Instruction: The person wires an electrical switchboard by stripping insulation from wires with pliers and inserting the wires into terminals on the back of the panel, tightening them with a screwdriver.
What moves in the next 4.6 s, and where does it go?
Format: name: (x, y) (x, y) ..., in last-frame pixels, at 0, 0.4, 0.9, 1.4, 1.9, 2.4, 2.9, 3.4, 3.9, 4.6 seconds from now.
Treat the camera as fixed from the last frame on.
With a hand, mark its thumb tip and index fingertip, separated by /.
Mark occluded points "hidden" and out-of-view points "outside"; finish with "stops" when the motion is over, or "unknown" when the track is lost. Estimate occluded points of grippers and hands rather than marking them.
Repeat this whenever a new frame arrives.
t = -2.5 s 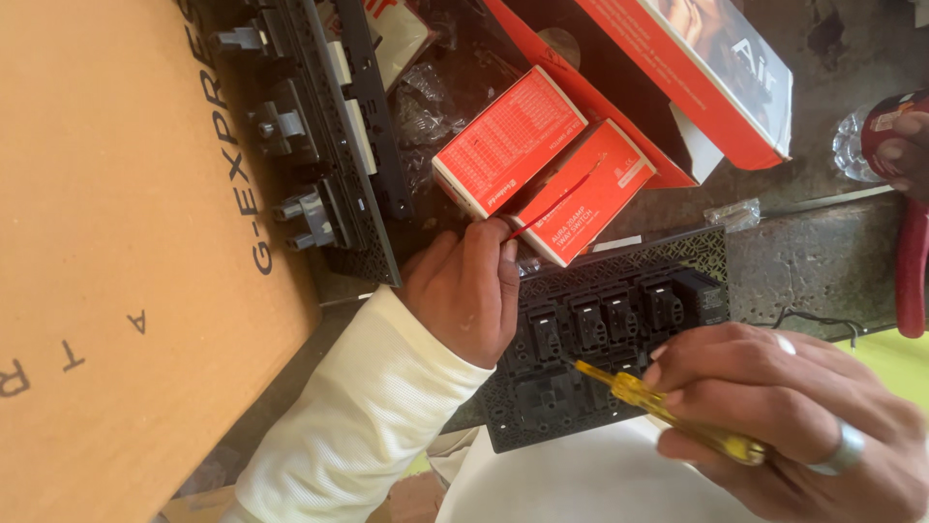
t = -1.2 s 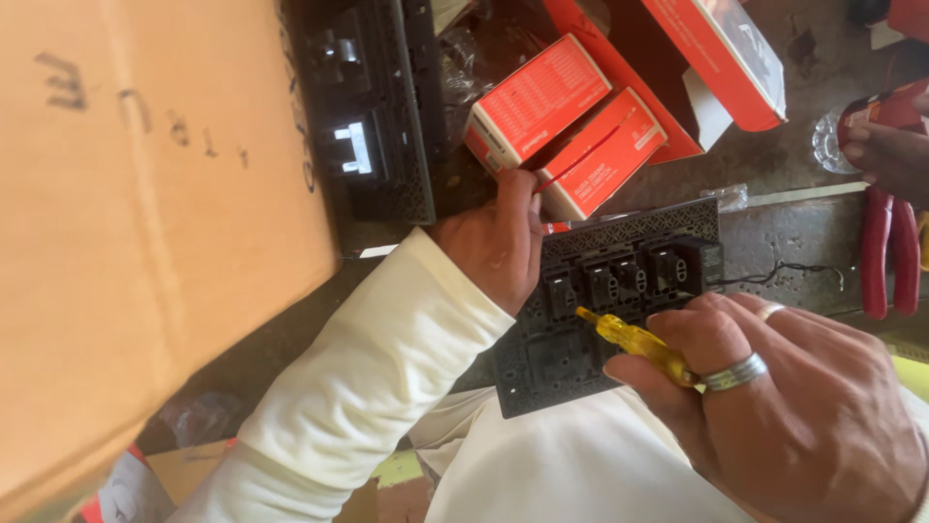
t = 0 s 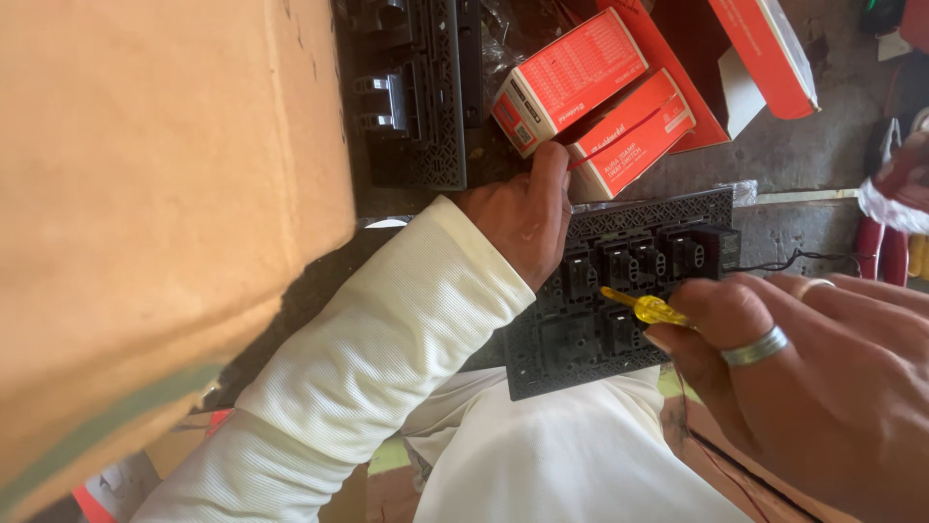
yellow tester screwdriver: (647, 308) (641, 307) (635, 299) (652, 309) (655, 301) (650, 303) (641, 309) (648, 302) (654, 295) (783, 241)
short red wire: (621, 137) (620, 135) (624, 134) (623, 133) (622, 131) (626, 132) (624, 135) (619, 132) (621, 131) (666, 199)
left hand: (564, 188)/(552, 173) (563, 186)/(552, 167) (566, 188)/(554, 167) (564, 188)/(554, 166) (563, 187)/(552, 162) (565, 190)/(553, 166) (566, 189)/(553, 168) (560, 188)/(547, 166) (563, 185)/(551, 165) (594, 227)/(603, 206)
right hand: (662, 357)/(677, 310) (666, 361)/(676, 316) (672, 361)/(649, 290) (661, 377)/(644, 320) (637, 357)/(676, 263) (652, 351)/(678, 271) (661, 361)/(671, 317) (659, 350)/(676, 279) (670, 359)/(678, 291) (653, 216)/(716, 229)

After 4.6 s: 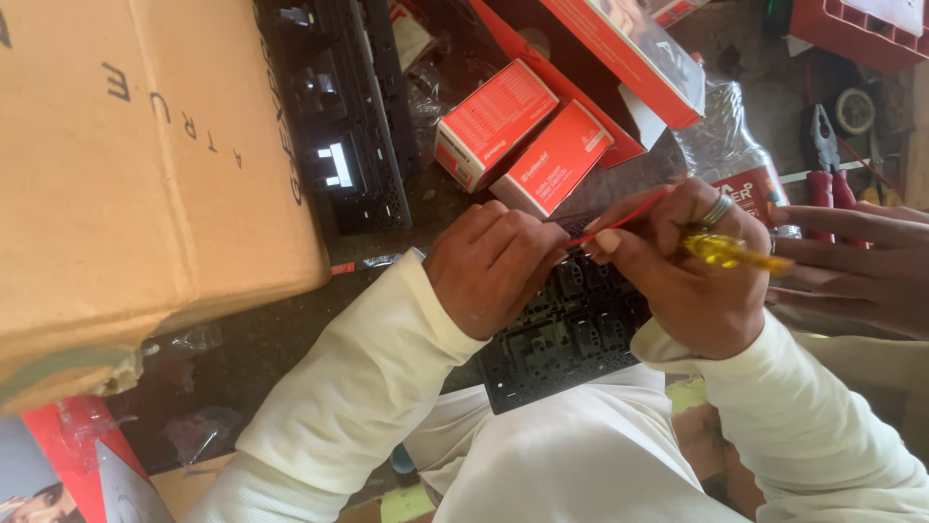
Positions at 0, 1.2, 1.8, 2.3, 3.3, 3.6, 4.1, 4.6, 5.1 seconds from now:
yellow tester screwdriver: (737, 256) (761, 327) (686, 356) (739, 349) (732, 354) (653, 327) (584, 332) (571, 304) (581, 325)
short red wire: (621, 221) (651, 242) (626, 234) (655, 250) (657, 265) (628, 251) (597, 265) (583, 255) (591, 260)
left hand: (557, 251)/(558, 232) (560, 268)/(569, 256) (559, 278)/(567, 264) (562, 281)/(573, 266) (583, 269)/(585, 252) (570, 267)/(580, 244) (542, 248)/(564, 237) (536, 260)/(559, 247) (533, 292)/(565, 269)
right hand: (615, 238)/(673, 247) (617, 255)/(674, 269) (598, 274)/(662, 291) (616, 271)/(673, 289) (622, 281)/(686, 305) (602, 284)/(657, 294) (591, 303)/(619, 307) (581, 302)/(600, 292) (578, 297)/(607, 301)

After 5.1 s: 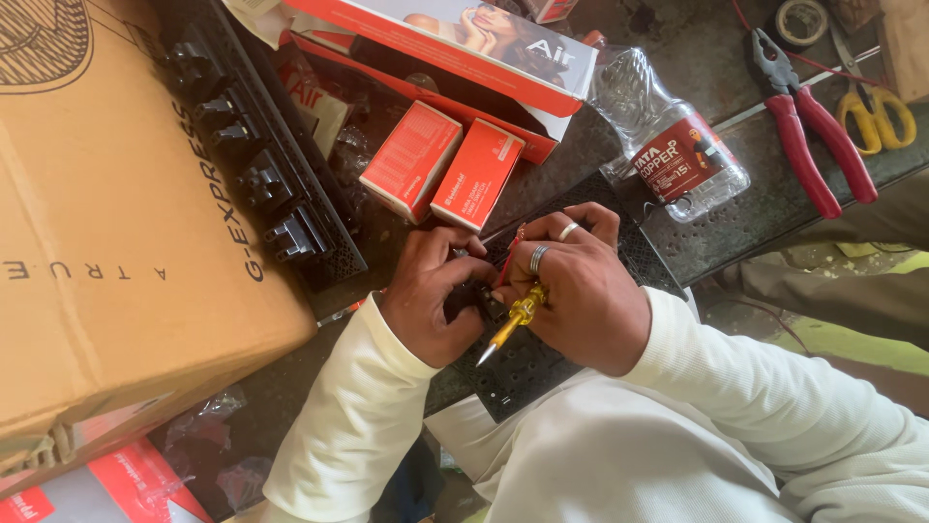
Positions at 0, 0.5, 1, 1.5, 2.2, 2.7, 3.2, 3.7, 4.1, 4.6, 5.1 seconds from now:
yellow tester screwdriver: (511, 323) (539, 314) (488, 329) (469, 317) (470, 308) (463, 306) (451, 305) (476, 301) (489, 289) (473, 307) (484, 312)
left hand: (470, 304)/(489, 276) (490, 319)/(491, 289) (487, 322)/(489, 295) (487, 321)/(489, 293) (486, 318)/(487, 291) (486, 316)/(488, 291) (482, 315)/(487, 285) (488, 316)/(486, 287) (488, 317)/(487, 287) (488, 312)/(493, 280) (495, 316)/(500, 283)
right hand: (503, 298)/(526, 294) (516, 307)/(552, 284) (535, 361)/(521, 329) (513, 349)/(491, 322) (564, 351)/(478, 313) (563, 352)/(473, 317) (500, 330)/(485, 299) (539, 322)/(481, 272) (545, 320)/(473, 280) (510, 330)/(456, 294) (515, 336)/(459, 309)

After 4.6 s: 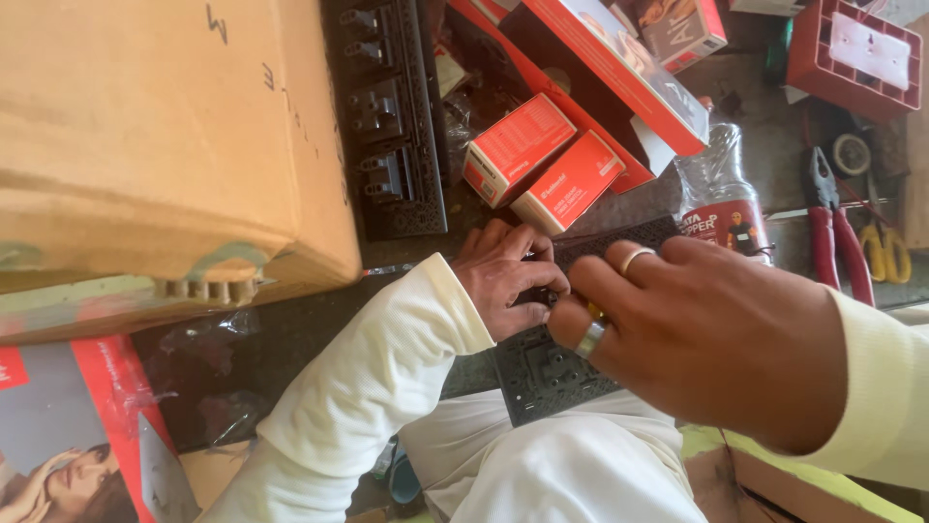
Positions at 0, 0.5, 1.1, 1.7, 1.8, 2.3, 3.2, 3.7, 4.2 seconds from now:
yellow tester screwdriver: (595, 311) (600, 319) (605, 328) hidden hidden hidden (586, 309) (577, 313) (570, 310)
right hand: (625, 343)/(583, 293) (626, 349)/(580, 309) (623, 356)/(608, 317) (614, 344)/(612, 324) (637, 341)/(644, 326) (625, 334)/(622, 309) (661, 352)/(610, 319) (651, 353)/(652, 317) (624, 368)/(607, 313)

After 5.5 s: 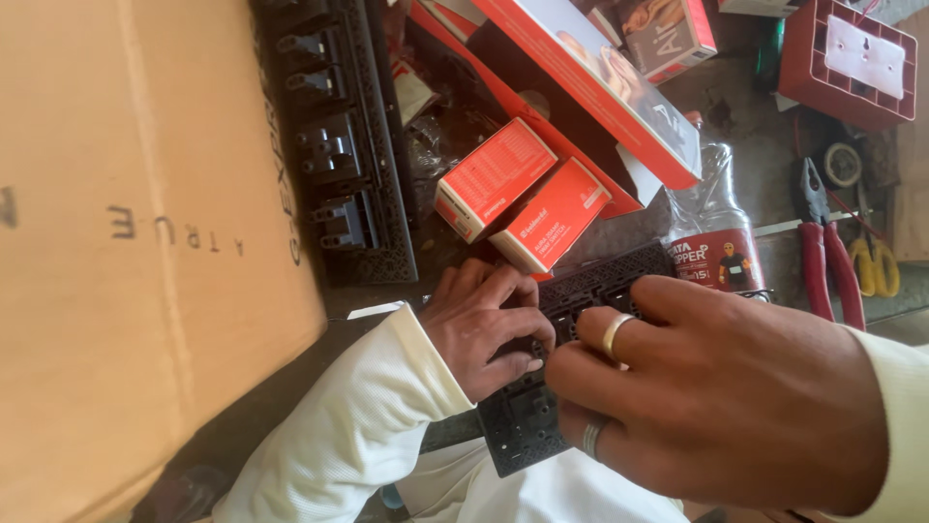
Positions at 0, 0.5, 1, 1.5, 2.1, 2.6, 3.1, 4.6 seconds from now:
right hand: (635, 438)/(601, 395) (619, 421)/(603, 392) (629, 417)/(622, 375) (614, 436)/(606, 415) (634, 428)/(591, 394) (599, 425)/(603, 400) (570, 468)/(541, 395) (619, 441)/(590, 394)

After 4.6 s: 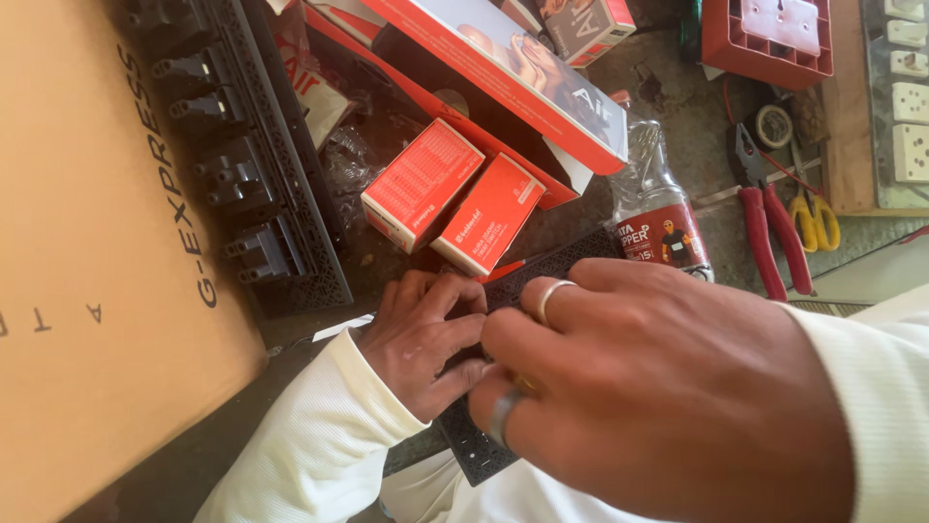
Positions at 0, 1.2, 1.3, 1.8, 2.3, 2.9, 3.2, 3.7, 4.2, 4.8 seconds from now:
yellow tester screwdriver: hidden hidden hidden hidden hidden (477, 370) (489, 351) (518, 307) (563, 237) (763, 276)
left hand: (483, 373)/(494, 336) (482, 375)/(491, 338) (482, 375)/(492, 338) (477, 371)/(495, 339) (485, 371)/(488, 339) (475, 377)/(487, 349) (476, 377)/(489, 339) (466, 374)/(480, 336) (469, 378)/(474, 345) (493, 387)/(497, 372)
right hand: (563, 428)/(533, 384) (562, 407)/(560, 378) (562, 423)/(564, 390) (526, 424)/(529, 386) (547, 420)/(549, 388) (532, 420)/(539, 392) (539, 401)/(536, 369) (544, 403)/(550, 384) (768, 467)/(765, 427) (756, 305)/(776, 276)

